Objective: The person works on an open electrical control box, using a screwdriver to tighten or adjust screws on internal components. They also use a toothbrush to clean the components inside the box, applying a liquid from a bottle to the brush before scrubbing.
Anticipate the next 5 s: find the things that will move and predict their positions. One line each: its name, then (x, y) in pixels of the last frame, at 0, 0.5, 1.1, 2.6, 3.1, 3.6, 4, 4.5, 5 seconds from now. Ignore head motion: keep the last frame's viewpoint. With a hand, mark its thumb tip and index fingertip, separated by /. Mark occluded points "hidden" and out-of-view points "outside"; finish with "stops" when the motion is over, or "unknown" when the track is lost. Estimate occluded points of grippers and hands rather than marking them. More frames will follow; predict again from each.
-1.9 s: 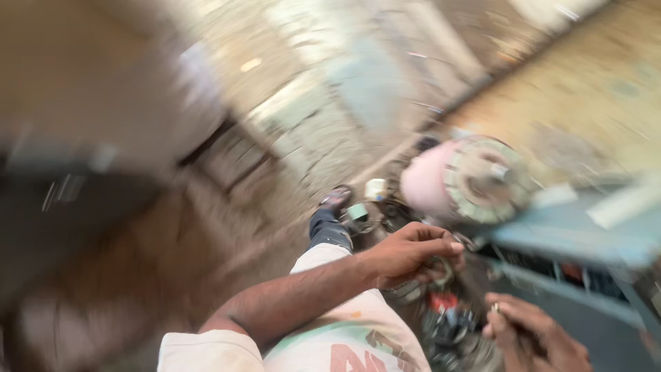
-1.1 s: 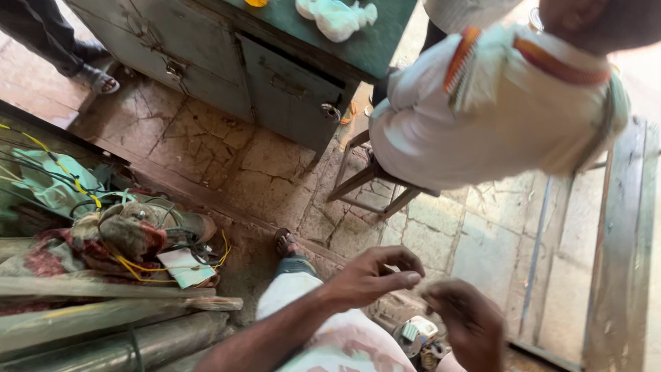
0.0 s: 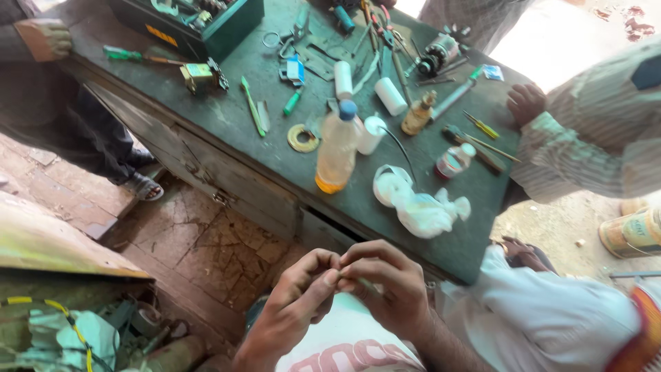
small metal screw: hidden hidden (124, 49) (89, 11) (131, 35) (162, 43) (166, 41) (166, 21) (157, 23)
left hand: (331, 274)/(342, 274) (141, 177)/(162, 179) (128, 59)/(131, 69) (88, 3)/(91, 13) (136, 41)/(139, 50) (161, 44)/(166, 53) (164, 42)/(170, 54) (154, 20)/(163, 21) (152, 17)/(154, 15)
right hand: (340, 283)/(346, 269) (137, 170)/(128, 159) (110, 37)/(112, 24) outside (124, 29)/(123, 17) (161, 44)/(162, 31) (163, 38)/(167, 29) (164, 30)/(170, 18) (159, 33)/(166, 22)

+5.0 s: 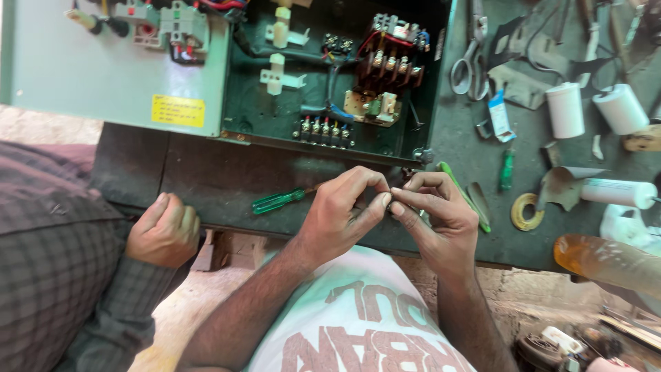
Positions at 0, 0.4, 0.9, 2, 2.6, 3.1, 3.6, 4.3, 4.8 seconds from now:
large green-handled screwdriver: (297, 194) (298, 196) (307, 206) (473, 257) (460, 256) (445, 256) (442, 257) (438, 254) (453, 255)
small metal screw: (390, 202) (263, 166) (252, 156) hidden hidden hidden hidden hidden hidden
left hand: (386, 199)/(382, 189) (256, 162)/(253, 161) (247, 156)/(247, 156) (385, 128)/(390, 128) (371, 122)/(366, 119) (365, 120)/(358, 120) (374, 123)/(369, 119) (371, 120)/(369, 117) (382, 127)/(376, 123)
right hand: (392, 210)/(397, 189) (318, 222)/(306, 196) (312, 215)/(301, 200) (468, 263)/(484, 244) (455, 265)/(464, 243) (440, 266)/(449, 245) (435, 267)/(447, 246) (432, 268)/(445, 247) (446, 267)/(459, 245)

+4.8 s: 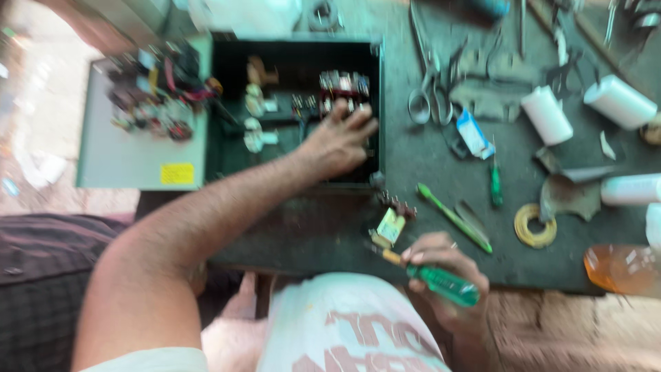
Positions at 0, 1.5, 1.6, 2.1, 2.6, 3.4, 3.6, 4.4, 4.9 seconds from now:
large green-handled screwdriver: (418, 271) (448, 256) (472, 243) (414, 174) (431, 197) (409, 169) (392, 156) (368, 149) (358, 149)
left hand: (359, 160)/(353, 158) (354, 155)/(347, 155) (352, 154)/(346, 156) (357, 155)/(345, 160) (357, 153)/(351, 155) (337, 146)/(357, 137) (353, 162)/(367, 146) (365, 156)/(369, 147) (366, 155)/(369, 147)
right hand: (406, 282)/(415, 259) (437, 268)/(448, 243) (464, 251)/(486, 228) (406, 184)/(427, 161) (422, 204)/(452, 184) (408, 177)/(465, 152) (390, 164)/(428, 134) (363, 149)/(389, 116) (345, 141)/(371, 100)

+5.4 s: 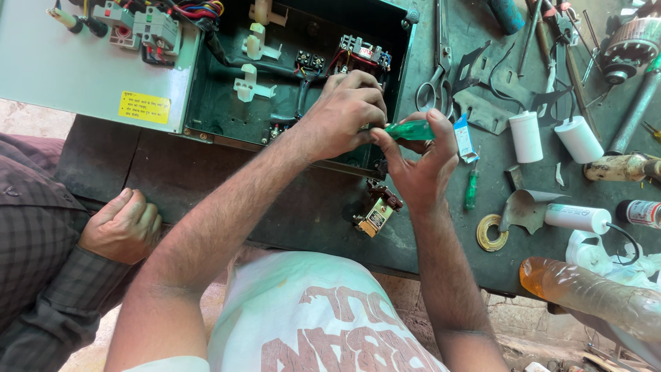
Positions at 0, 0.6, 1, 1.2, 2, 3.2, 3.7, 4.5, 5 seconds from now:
large green-handled screwdriver: (395, 131) (393, 125) (394, 123) (393, 124) (396, 120) (390, 125) (397, 126) (398, 125) (378, 136)
left hand: (379, 140)/(380, 126) (383, 143)/(381, 126) (380, 139)/(377, 126) (375, 137)/(379, 125) (379, 136)/(381, 126) (384, 135)/(401, 60) (375, 135)/(400, 60) (377, 138)/(399, 63) (333, 121)/(333, 96)
right hand: (373, 132)/(428, 103) (383, 129)/(410, 99) (378, 127)/(402, 94) (372, 134)/(410, 99) (381, 134)/(404, 99) (364, 130)/(398, 90) (377, 130)/(416, 90) (395, 136)/(409, 103) (392, 146)/(398, 149)

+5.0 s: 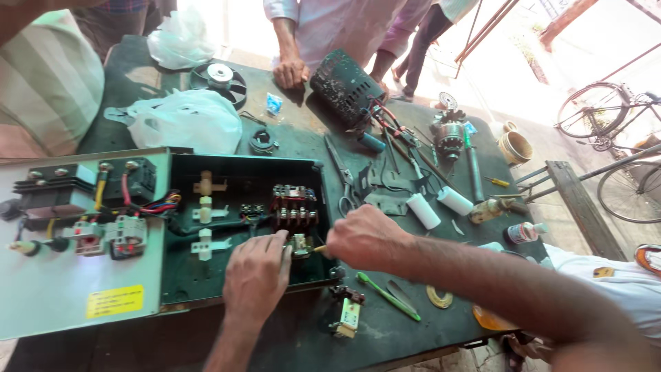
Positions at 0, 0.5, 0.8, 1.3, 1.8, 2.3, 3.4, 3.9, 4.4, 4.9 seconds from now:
large green-handled screwdriver: (326, 248) (325, 247) (337, 248) (333, 248) (337, 249) (338, 248) (347, 250) (313, 227) (313, 232) (306, 233)
left hand: (289, 249)/(283, 231) (258, 260)/(257, 254) (252, 259)/(252, 250) (262, 265)/(261, 252) (271, 272)/(268, 260) (273, 276)/(268, 275) (269, 279)/(261, 290) (262, 280)/(260, 290) stops
right hand: (339, 251)/(344, 252) (345, 249)/(353, 247) (348, 258)/(363, 250) (352, 246)/(354, 239) (350, 248)/(362, 240) (353, 249)/(360, 237) (345, 264)/(371, 253) (321, 241)/(322, 221) (323, 245)/(317, 223) (315, 235)/(328, 226)

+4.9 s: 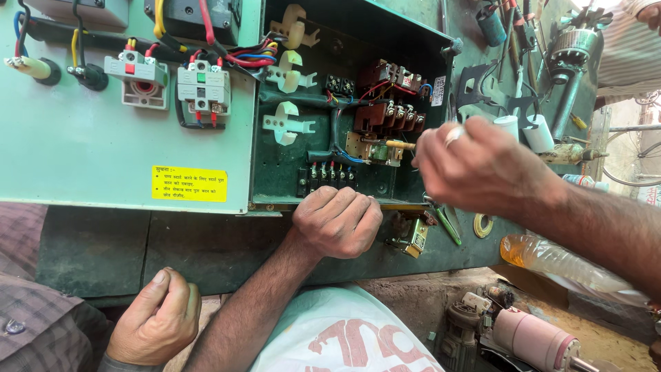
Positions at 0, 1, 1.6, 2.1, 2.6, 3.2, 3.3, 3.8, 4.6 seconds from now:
large green-handled screwdriver: (415, 147) (421, 139) (434, 141) (425, 144) (439, 159) (509, 136) (506, 143) (474, 151) (467, 131)
left hand: (364, 200)/(363, 208) (368, 208)/(363, 216) (372, 205)/(365, 204) (370, 195)/(365, 197) (367, 191)/(364, 188) (373, 188)/(364, 201) (374, 177)/(370, 177) (415, 163)/(439, 136) (402, 163)/(425, 130)
right hand: (429, 154)/(450, 147) (427, 160)/(466, 167) (442, 153)/(474, 150) (464, 149)/(434, 128) (433, 186)/(452, 157) (501, 143)/(507, 123) (507, 159)/(511, 134) (502, 150)/(493, 144) (481, 139)/(483, 134)

